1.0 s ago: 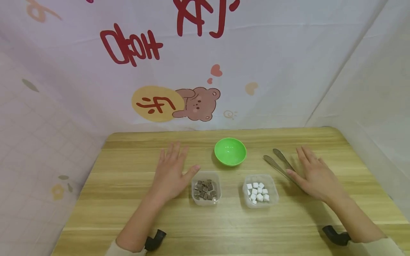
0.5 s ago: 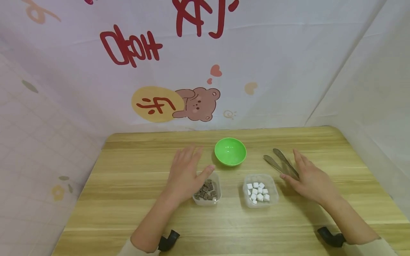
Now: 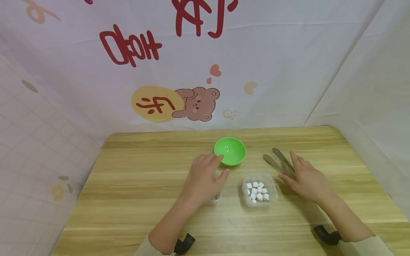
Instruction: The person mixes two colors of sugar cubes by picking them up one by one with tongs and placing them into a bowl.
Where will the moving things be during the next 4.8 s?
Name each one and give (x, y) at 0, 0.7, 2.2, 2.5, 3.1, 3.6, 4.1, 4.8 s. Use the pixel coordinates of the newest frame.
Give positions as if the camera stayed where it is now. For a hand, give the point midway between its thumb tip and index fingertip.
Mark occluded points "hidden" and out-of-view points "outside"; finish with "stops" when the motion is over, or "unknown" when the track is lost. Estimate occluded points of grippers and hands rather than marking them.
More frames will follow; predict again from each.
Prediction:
metal tongs: (282, 164) (282, 164) (288, 163) (290, 161) (291, 159) (294, 163) (292, 172) (273, 187)
left hand: (226, 165) (244, 187) (244, 191) stops
right hand: (288, 164) (287, 168) (295, 168) (297, 167) (299, 163) (302, 169) (298, 175) (286, 187)

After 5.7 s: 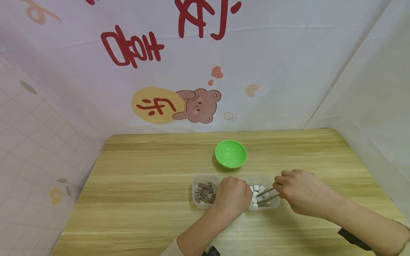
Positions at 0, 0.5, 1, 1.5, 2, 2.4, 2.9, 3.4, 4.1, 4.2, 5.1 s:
metal tongs: (270, 194) (276, 184) (267, 157) (260, 154) (271, 153) (279, 162) (282, 176) (275, 189) (269, 195) (269, 195) (276, 169)
white sugar cube: hidden (260, 187) (246, 158) (233, 161) stops
right hand: (286, 194) (284, 182) (272, 158) (264, 156) (277, 155) (285, 163) (289, 176) (292, 188) (292, 190) (291, 189) (282, 169)

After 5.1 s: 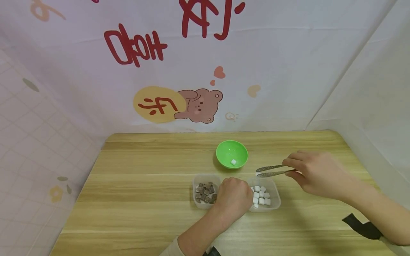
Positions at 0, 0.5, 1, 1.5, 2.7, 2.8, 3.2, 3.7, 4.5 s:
metal tongs: (278, 170) (263, 154) (261, 152) (279, 161) (271, 188) (271, 187) (268, 189) (267, 190) (270, 191)
white sugar cube: (258, 174) (243, 153) (227, 155) stops
right hand: (284, 170) (270, 158) (266, 155) (285, 162) (287, 190) (287, 191) (291, 192) (291, 192) (294, 193)

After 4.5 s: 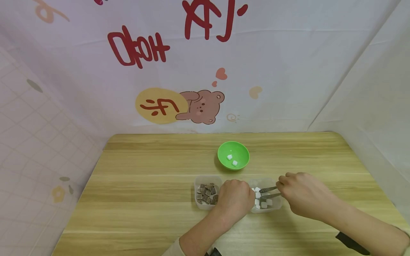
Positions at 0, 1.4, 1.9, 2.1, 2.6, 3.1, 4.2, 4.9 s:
metal tongs: (272, 192) (280, 163) (263, 153) (265, 154) (282, 163) (283, 182) (270, 192) (270, 194)
white sugar cube: (258, 195) (256, 160) (232, 160) stops
right hand: (296, 195) (287, 166) (269, 157) (272, 157) (288, 165) (292, 184) (286, 198) (286, 198)

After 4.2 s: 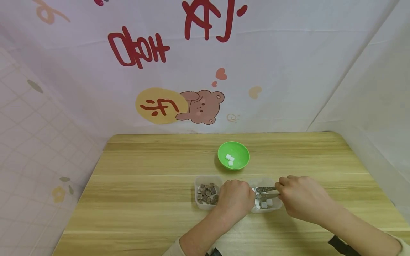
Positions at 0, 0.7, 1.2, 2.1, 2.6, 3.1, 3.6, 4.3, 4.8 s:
metal tongs: (270, 192) (270, 193) (278, 184) (261, 156) (265, 159) (280, 171) (281, 185) (270, 196) (269, 197)
white sugar cube: hidden (257, 194) (260, 184) (241, 154) (236, 158) stops
right hand: (286, 198) (286, 198) (286, 185) (269, 162) (273, 164) (286, 173) (290, 187) (286, 200) (285, 200)

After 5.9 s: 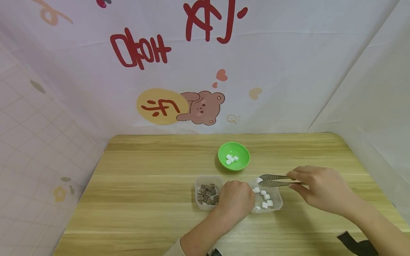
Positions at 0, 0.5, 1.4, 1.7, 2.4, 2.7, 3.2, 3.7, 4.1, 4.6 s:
metal tongs: (281, 181) (272, 162) (269, 160) (278, 166) (284, 184) (281, 187) (272, 189) (266, 191) (266, 191) (271, 190)
white sugar cube: (259, 181) (250, 158) (234, 164) stops
right hand: (290, 183) (279, 164) (275, 163) (286, 168) (292, 185) (289, 187) (285, 191) (285, 194) (289, 196) (285, 194)

